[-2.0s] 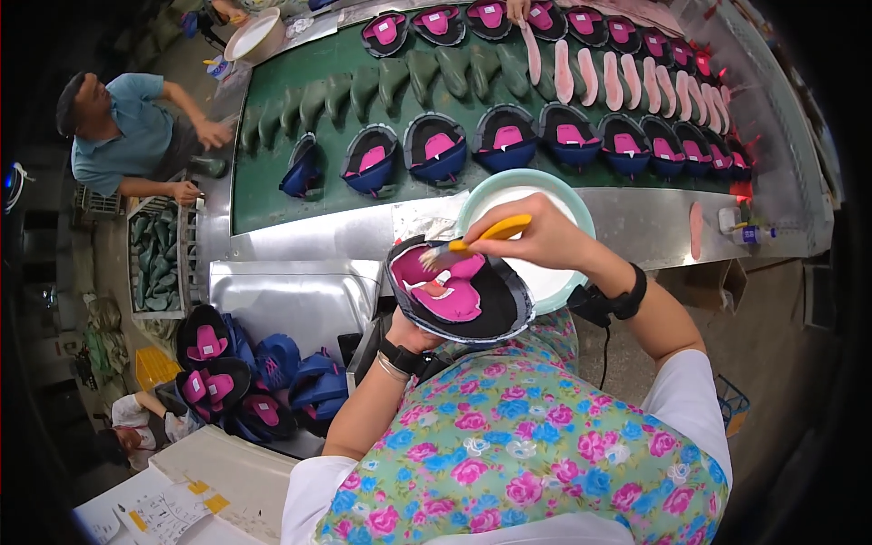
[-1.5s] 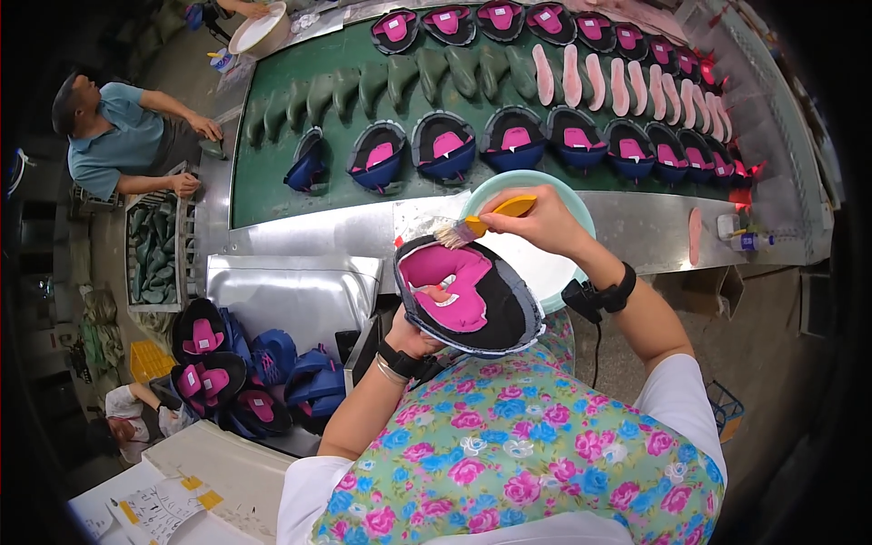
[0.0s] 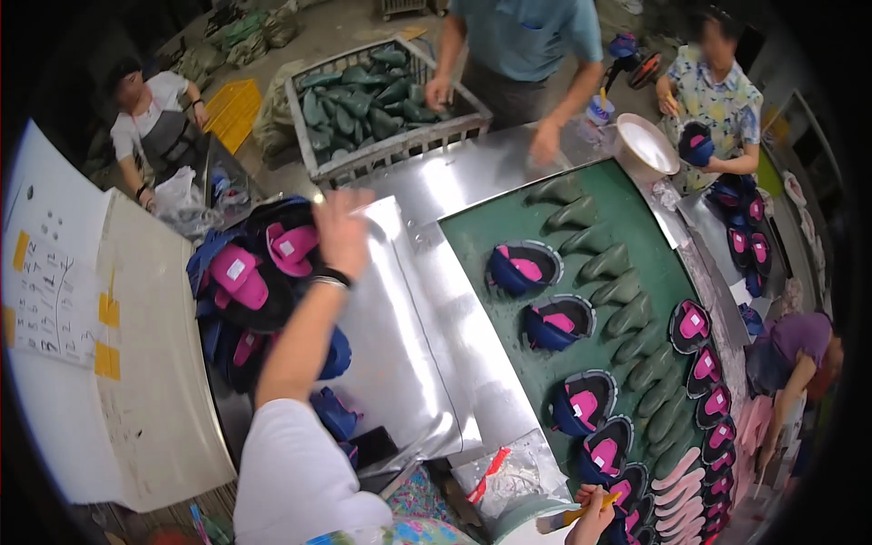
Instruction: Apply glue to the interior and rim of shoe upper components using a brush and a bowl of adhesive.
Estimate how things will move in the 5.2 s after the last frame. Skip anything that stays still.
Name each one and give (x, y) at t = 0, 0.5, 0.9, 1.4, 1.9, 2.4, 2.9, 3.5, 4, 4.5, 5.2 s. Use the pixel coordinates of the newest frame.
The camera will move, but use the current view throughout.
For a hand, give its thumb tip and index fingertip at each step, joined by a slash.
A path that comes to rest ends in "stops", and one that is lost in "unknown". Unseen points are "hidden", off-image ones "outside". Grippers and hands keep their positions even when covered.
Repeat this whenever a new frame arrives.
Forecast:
yellow-handled glue brush: (578, 512) (568, 485) (497, 465) (431, 411) (488, 482) outside outside outside outside outside outside
navy shoe upper with pink lining: (290, 241) (317, 236) (396, 385) (405, 390) (472, 401) (514, 445) (416, 533) (484, 535) (507, 517) (523, 506) (474, 492)
left hand: (328, 231)/(330, 205) (281, 222)/(282, 214) (376, 367)/(372, 355) (377, 381)/(360, 352) (434, 443)/(446, 365) (466, 468)/(487, 448) (391, 519)/(410, 510) (470, 527)/(484, 522) (484, 519)/(496, 506) (493, 513)/(510, 488) (472, 467)/(483, 464)
right hand: (589, 479)/(574, 486) (563, 472)/(550, 484) (487, 463)/(492, 458) (420, 425)/(428, 411) (459, 490)/(468, 457) outside outside outside outside outside outside

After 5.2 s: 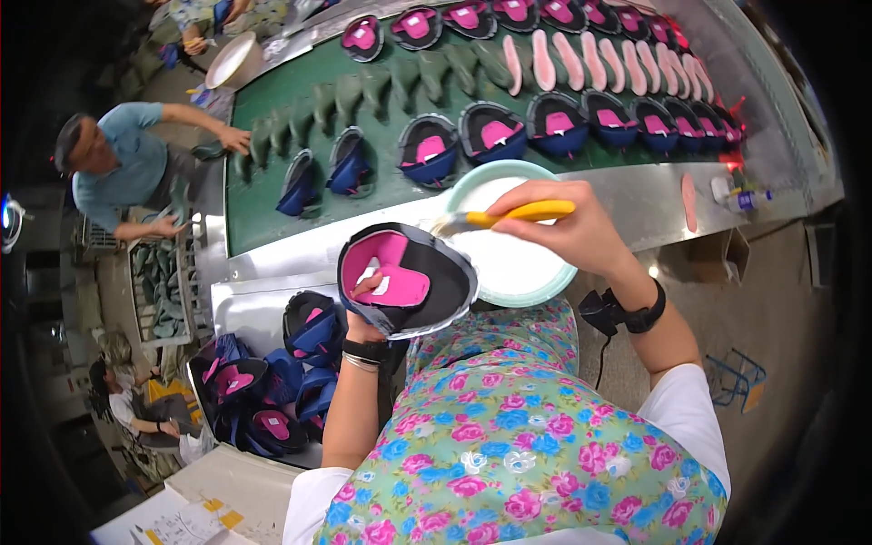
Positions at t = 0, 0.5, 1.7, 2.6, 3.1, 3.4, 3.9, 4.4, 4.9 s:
yellow-handled glue brush: (501, 217) (419, 210) (346, 225) (287, 306) (473, 220) (501, 246) (440, 243) (476, 268) (459, 259)
navy shoe upper with pink lining: (405, 281) (433, 293) (268, 209) stops
navy shoe upper with pink lining: (312, 327) (312, 327) (312, 327) (259, 299) (355, 350) (370, 344) (415, 289) (401, 267) (370, 260)
left hand: (374, 275)/(386, 264) (416, 286)/(423, 267) (279, 280)/(280, 283) (276, 320)/(246, 299) (348, 370)/(349, 353) (350, 357)/(352, 340) (397, 297)/(398, 282) (385, 284)/(382, 263) (350, 284)/(351, 269)
right hand: (511, 217)/(505, 199) (417, 211)/(425, 204) (332, 231)/(344, 239) (283, 326)/(289, 308) (460, 214)/(473, 219) (497, 248)/(504, 244) (445, 252)/(444, 237) (467, 263)/(482, 274) (455, 260)/(462, 259)

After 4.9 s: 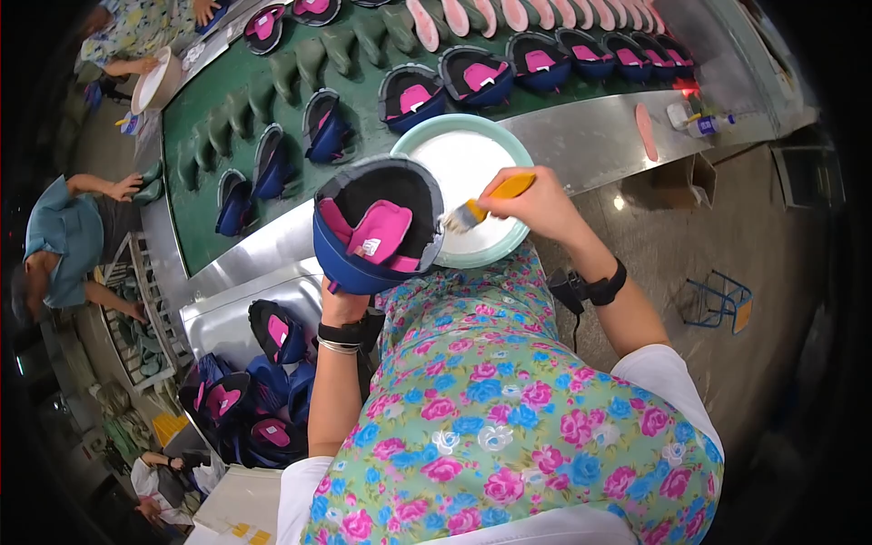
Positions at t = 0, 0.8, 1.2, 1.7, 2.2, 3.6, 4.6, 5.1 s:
yellow-handled glue brush: (488, 203) (367, 206) (429, 170) (373, 217) (289, 232) (452, 209) (424, 235) (398, 218)
navy shoe upper with pink lining: (377, 225) (369, 280) (241, 280) (202, 235) (210, 217) stops
navy shoe upper with pink lining: (277, 331) (277, 331) (277, 331) (277, 331) (266, 334) (332, 330) (339, 248) (303, 251)
left hand: (355, 259)/(352, 242) (357, 281)/(362, 286) (248, 303)/(257, 285) (228, 241)/(224, 241) (275, 344)/(278, 345) (320, 351)/(320, 331) (335, 272)/(320, 242) (295, 274)/(300, 252)
right hand: (485, 204)/(490, 203) (361, 210)/(373, 205) (422, 151)/(430, 159) (363, 197)/(374, 205) (284, 247)/(296, 245) (445, 213)/(452, 206) (414, 230)/(431, 238) (394, 217)/(405, 217)

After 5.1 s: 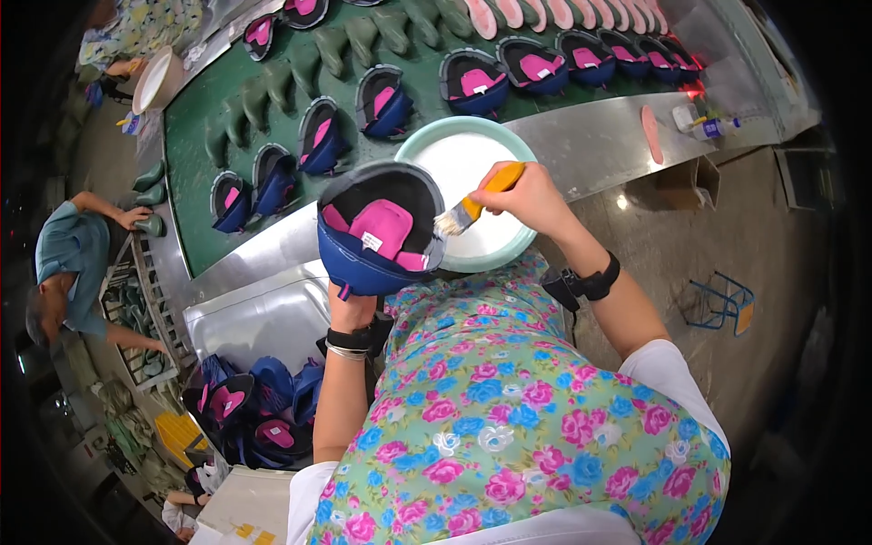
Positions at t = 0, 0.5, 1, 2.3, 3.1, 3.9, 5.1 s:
yellow-handled glue brush: (480, 199) (345, 252) (395, 211) (262, 243) (269, 263) (253, 318) (456, 210)
navy shoe upper with pink lining: (380, 229) (376, 302) (373, 315) (195, 216) (202, 220) stops
navy shoe upper with pink lining: (230, 401) (230, 401) (230, 401) (230, 401) (206, 371) (214, 327) (356, 332)
left hand: (349, 260)/(352, 236) (365, 287)/(365, 247) (366, 306)/(372, 274) (221, 255)/(212, 258) (248, 368)/(254, 358) (270, 316)/(244, 291) (353, 351)/(343, 313)
right hand: (477, 197)/(486, 198) (357, 258)/(343, 245) (393, 206)/(406, 208) (251, 231)/(260, 238) (255, 285)/(270, 284) (252, 339)/(250, 321) (450, 213)/(456, 207)

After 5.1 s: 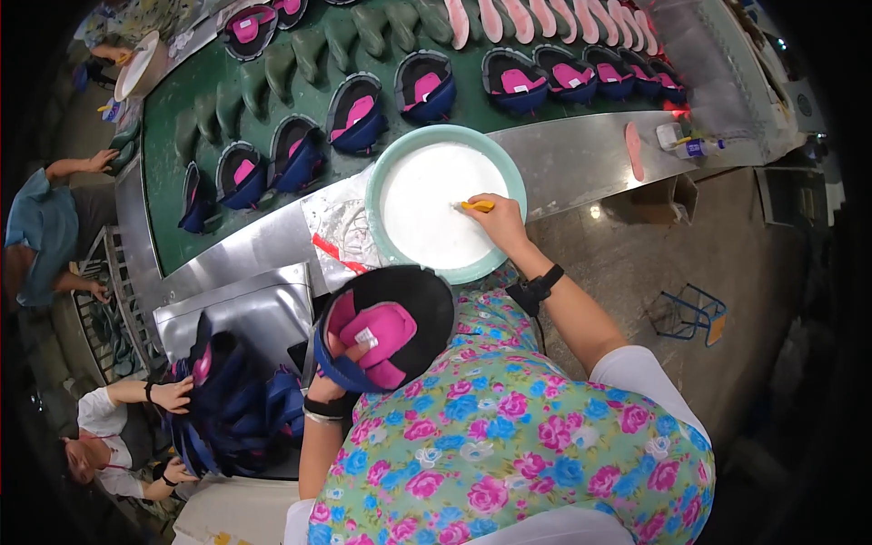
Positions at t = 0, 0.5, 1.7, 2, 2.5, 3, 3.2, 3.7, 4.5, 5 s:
yellow-handled glue brush: (474, 206) (415, 223) (405, 207) (283, 303) (327, 236) (334, 219) (321, 236) (278, 240) (227, 352) (370, 225)
navy shoe upper with pink lining: (384, 328) (394, 285) (320, 271) (336, 310) (348, 303) (182, 276) (171, 236) (177, 218) stops
navy shoe upper with pink lining: hidden (243, 310) (243, 310) (243, 310) (243, 310) (243, 310) (243, 310) (238, 299) (200, 335) (301, 358)
left hand: (369, 348)/(356, 307) (372, 300)/(361, 266) (294, 293)/(290, 274) (304, 304)/(317, 284) (310, 316)/(321, 320) (180, 299)/(181, 287) (171, 257)/(167, 250) (256, 325)/(228, 284) (230, 366)/(199, 340) (283, 363)/(269, 343)
right hand: (469, 209)/(474, 203) (419, 235)/(414, 219) (396, 211)/(406, 208) (300, 308)/(281, 296) (318, 237)/(340, 234) (326, 196)/(337, 210) (312, 212)/(324, 225) (267, 247)/(282, 255) (234, 378)/(220, 355) (351, 220)/(374, 217)

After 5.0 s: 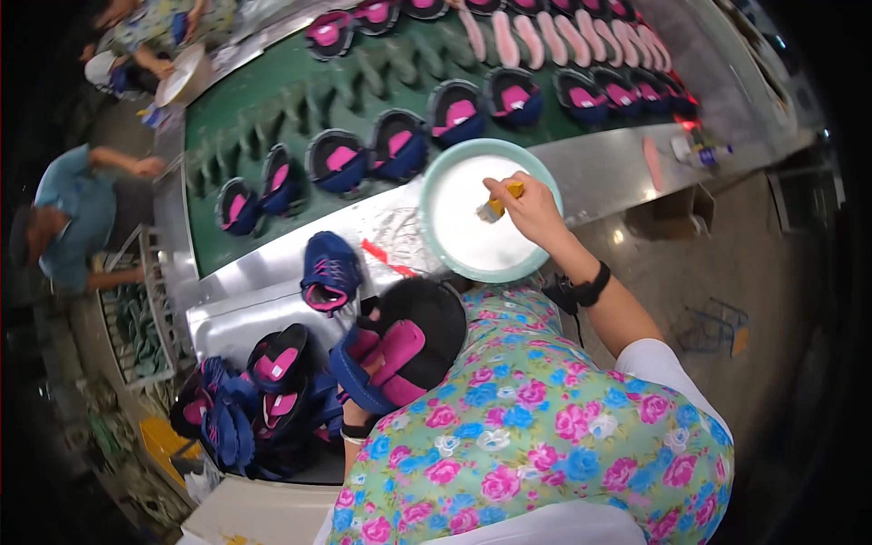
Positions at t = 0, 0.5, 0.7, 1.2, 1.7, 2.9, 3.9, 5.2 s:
yellow-handled glue brush: (500, 202) (524, 215) (509, 214) (516, 233) (507, 246) (409, 238) (329, 250) (343, 227)
navy shoe upper with pink lining: (401, 346) (420, 298) (439, 284) (431, 261) (407, 250) (397, 311) (325, 310) (214, 232)
left hand: (378, 352)/(364, 329) (396, 331)/(392, 311) (408, 306)/(405, 285) (410, 290)/(406, 268) (384, 280)/(380, 261) (377, 305)/(390, 308) (323, 313)/(327, 329) (257, 266)/(251, 268)
right hand: (486, 194)/(501, 197) (519, 220)/(522, 212) (508, 223)/(505, 210) (509, 227)/(519, 230) (503, 245)/(510, 243) (408, 241)/(409, 236) (322, 251)/(332, 244) (325, 200)/(338, 214)

